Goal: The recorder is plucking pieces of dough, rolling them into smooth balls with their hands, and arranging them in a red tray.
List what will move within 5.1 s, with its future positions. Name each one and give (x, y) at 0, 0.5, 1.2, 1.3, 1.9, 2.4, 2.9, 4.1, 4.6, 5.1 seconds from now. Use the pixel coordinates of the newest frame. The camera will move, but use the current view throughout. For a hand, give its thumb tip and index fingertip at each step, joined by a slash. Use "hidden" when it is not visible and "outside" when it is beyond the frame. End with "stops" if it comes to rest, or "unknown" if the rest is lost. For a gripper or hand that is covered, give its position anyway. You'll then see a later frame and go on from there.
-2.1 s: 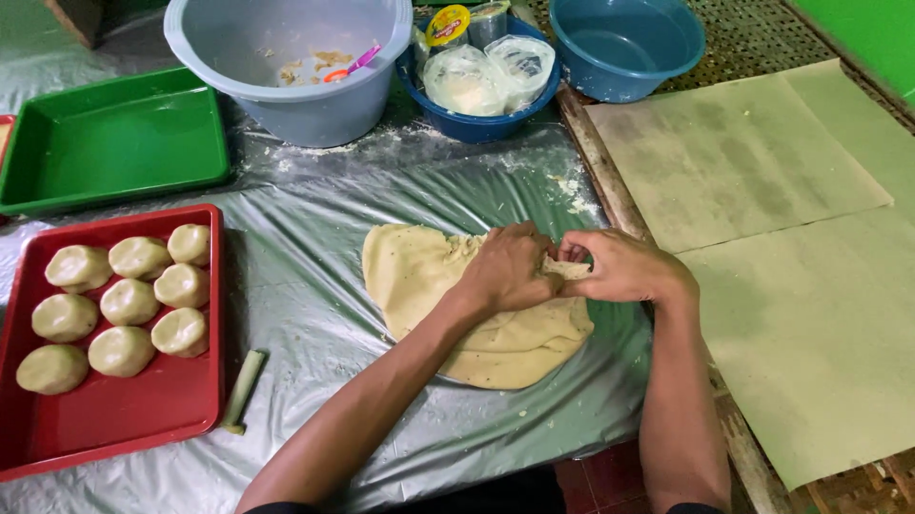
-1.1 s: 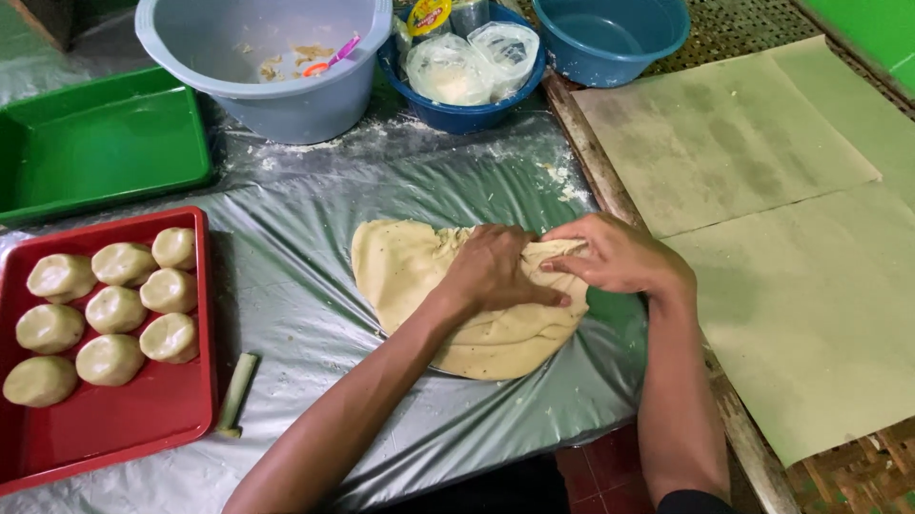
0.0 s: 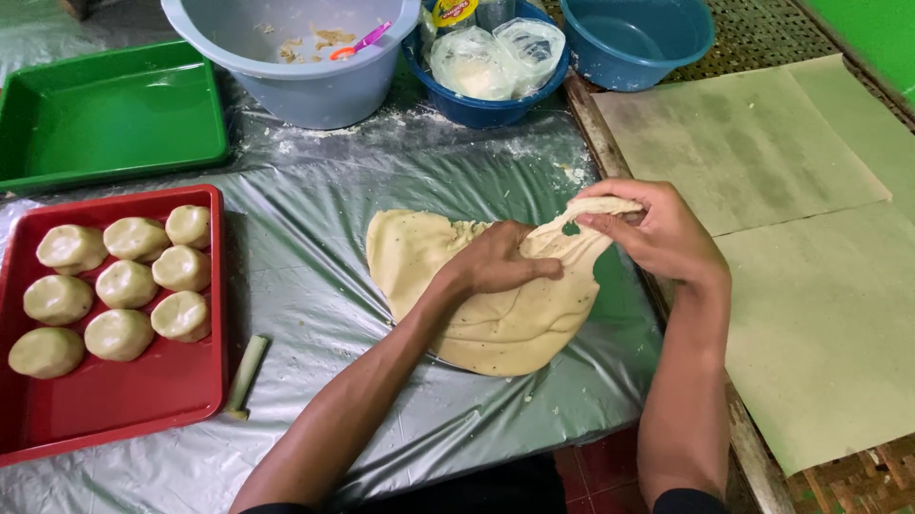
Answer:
small piece of pale dough: (603, 207) (601, 218) (591, 202) (574, 209) (613, 182) (500, 225) (476, 217) stops
left hand: (562, 276)/(527, 274) (557, 276)/(528, 272) (559, 277)/(528, 268) (558, 277)/(528, 264) (567, 277)/(540, 260) (488, 174)/(544, 174) (524, 205)/(509, 224) (492, 204)/(498, 212) (521, 224)/(500, 252) (508, 200)/(497, 241)
right hand: (583, 220)/(572, 202) (581, 246)/(573, 217) (586, 217)/(576, 189) (556, 226)/(553, 203) (601, 183)/(606, 154) (498, 253)/(498, 198) (495, 264)/(526, 158) (496, 248)/(490, 243) (488, 224)/(513, 200) (499, 233)/(507, 184)

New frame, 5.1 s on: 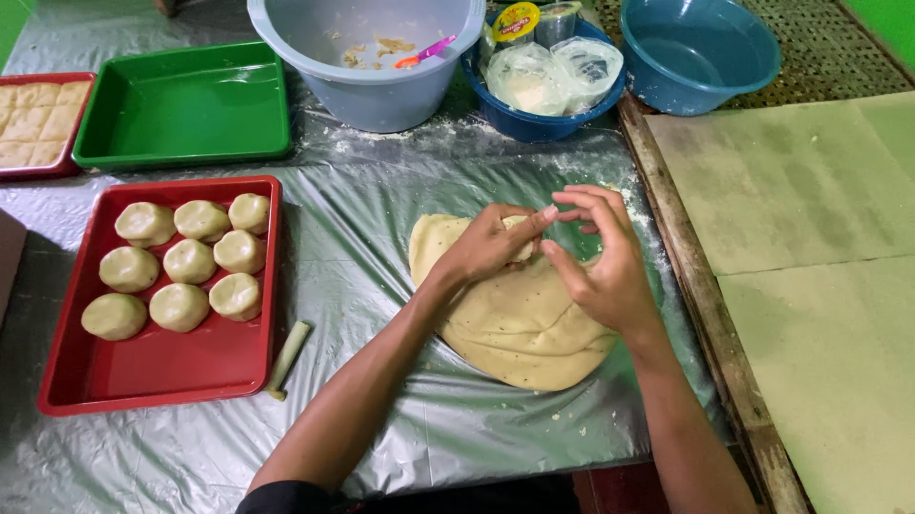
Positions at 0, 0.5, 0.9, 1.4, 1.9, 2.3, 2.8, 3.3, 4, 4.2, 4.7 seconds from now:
small piece of pale dough: (519, 233) (521, 237) (525, 228) (521, 227) (524, 234) (519, 239) (516, 233) (508, 225) (536, 234) (501, 249) (411, 291)
left hand: (551, 214)/(536, 253) (555, 245)/(540, 265) (539, 200)/(544, 250) (537, 219)/(545, 224) (539, 226)/(549, 234) (540, 195)/(554, 239) (553, 232)/(557, 229) (555, 227)/(525, 250) (521, 167)/(557, 199) (453, 195)/(549, 235) (399, 219)/(453, 199)
right hand: (541, 246)/(552, 198) (557, 226)/(565, 194) (519, 246)/(536, 185) (571, 282)/(571, 257) (578, 269)/(575, 264) (592, 225)/(585, 221) (524, 237)/(532, 233) (547, 236)/(560, 186) (512, 247)/(527, 194) (518, 238)/(509, 226) (400, 252)/(403, 283)

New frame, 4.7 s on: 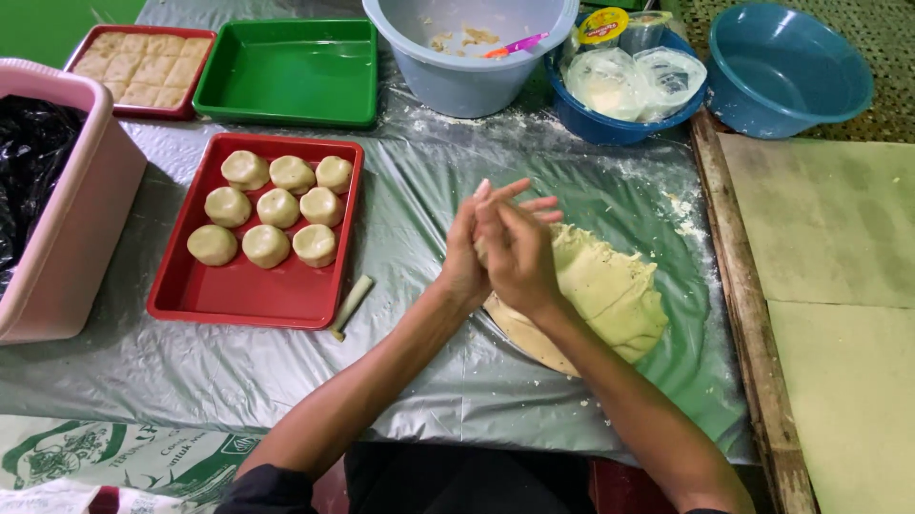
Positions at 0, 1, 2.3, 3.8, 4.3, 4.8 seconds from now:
small piece of pale dough: (482, 248) hidden (481, 260) (507, 244) (527, 254) (523, 248)
left hand: (481, 183)/(529, 174) (443, 174)/(543, 219) (421, 199)/(462, 140) (447, 208)/(501, 159) (491, 241)/(518, 192) (500, 244)/(513, 184)
right hand: (482, 209)/(478, 239) (477, 217)/(476, 213) (493, 253)/(494, 177) (540, 181)/(517, 123) (577, 185)/(557, 118) (546, 194)/(534, 122)

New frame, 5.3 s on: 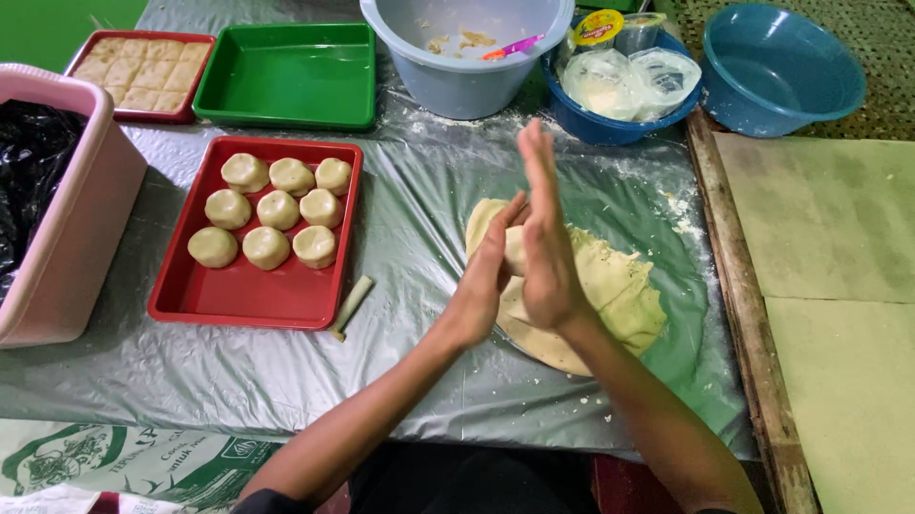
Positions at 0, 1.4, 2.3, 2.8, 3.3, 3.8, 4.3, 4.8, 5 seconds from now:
small piece of pale dough: (516, 251) (521, 250) (518, 259) (519, 252) (520, 259) (521, 258) (515, 264) (505, 244) (520, 229)
left hand: (496, 222)/(522, 190) (526, 252)/(485, 185) (525, 254)/(486, 193) (521, 259)/(482, 197) (521, 268)/(493, 205) (520, 267)/(491, 208) (518, 261)/(494, 208) (489, 224)/(509, 205) (527, 255)/(505, 212)
right hand: (527, 221)/(521, 131) (492, 270)/(496, 200) (487, 272)/(496, 242) (493, 268)/(500, 238) (494, 271)/(500, 248) (495, 269)/(498, 248) (488, 278)/(490, 251) (487, 278)/(499, 221) (512, 244)/(519, 207)

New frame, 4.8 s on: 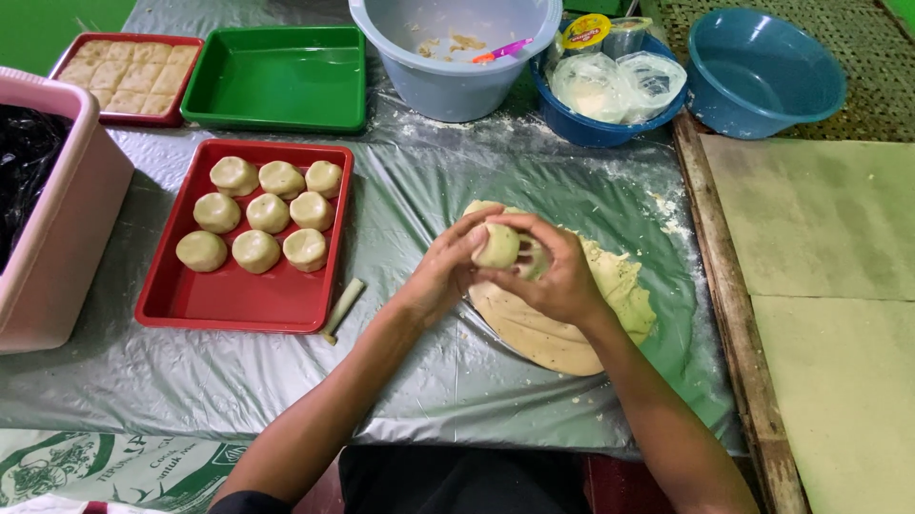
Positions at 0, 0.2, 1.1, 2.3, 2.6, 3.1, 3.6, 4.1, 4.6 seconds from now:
small piece of pale dough: (496, 246) (511, 231) (503, 260) (505, 269) (505, 273) (504, 272) (496, 261) (504, 243) (501, 256)
left hand: (481, 226)/(500, 207) (519, 256)/(497, 214) (511, 257)/(514, 262) (504, 266)/(489, 221) (503, 269)/(490, 223) (515, 275)/(500, 224) (504, 264)/(482, 216) (494, 234)/(509, 237) (492, 243)/(513, 247)
right hand: (479, 279)/(490, 223) (504, 245)/(510, 209) (477, 277)/(480, 241) (477, 290)/(481, 264) (482, 290)/(485, 266) (475, 289)/(480, 266) (490, 289)/(473, 239) (496, 267)/(494, 224) (483, 286)/(484, 234)

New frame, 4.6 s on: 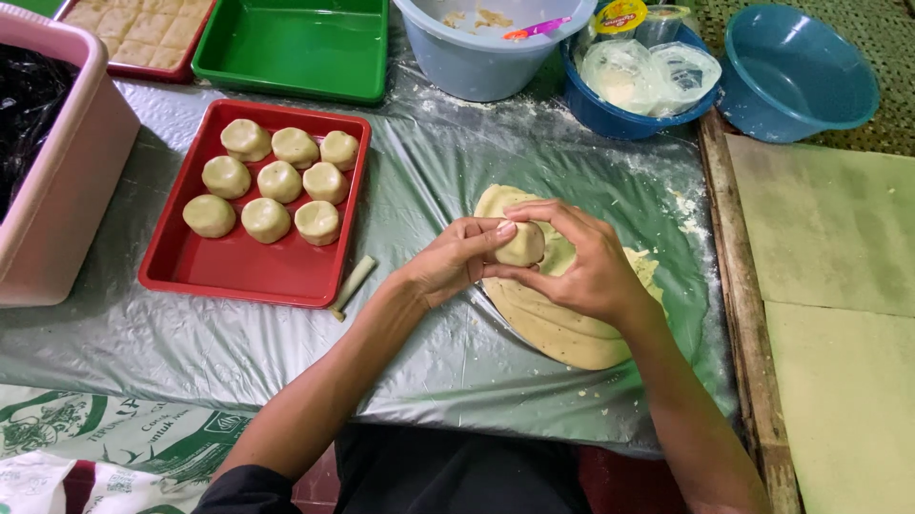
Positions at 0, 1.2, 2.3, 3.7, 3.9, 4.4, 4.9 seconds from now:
small piece of pale dough: (520, 243) (514, 242) (462, 185) (175, 260) stops
left hand: (511, 228)/(531, 234) (525, 242)/(530, 233) (499, 224)/(530, 252) (520, 250)/(535, 245) (505, 248)/(524, 266) (598, 246)/(594, 213) (637, 264)/(650, 185)
right hand: (501, 272)/(507, 218) (496, 267)/(492, 215) (469, 233)/(431, 159) (236, 234)/(202, 197) (362, 216)/(337, 185) (634, 229)/(643, 213) (620, 278)/(638, 252)

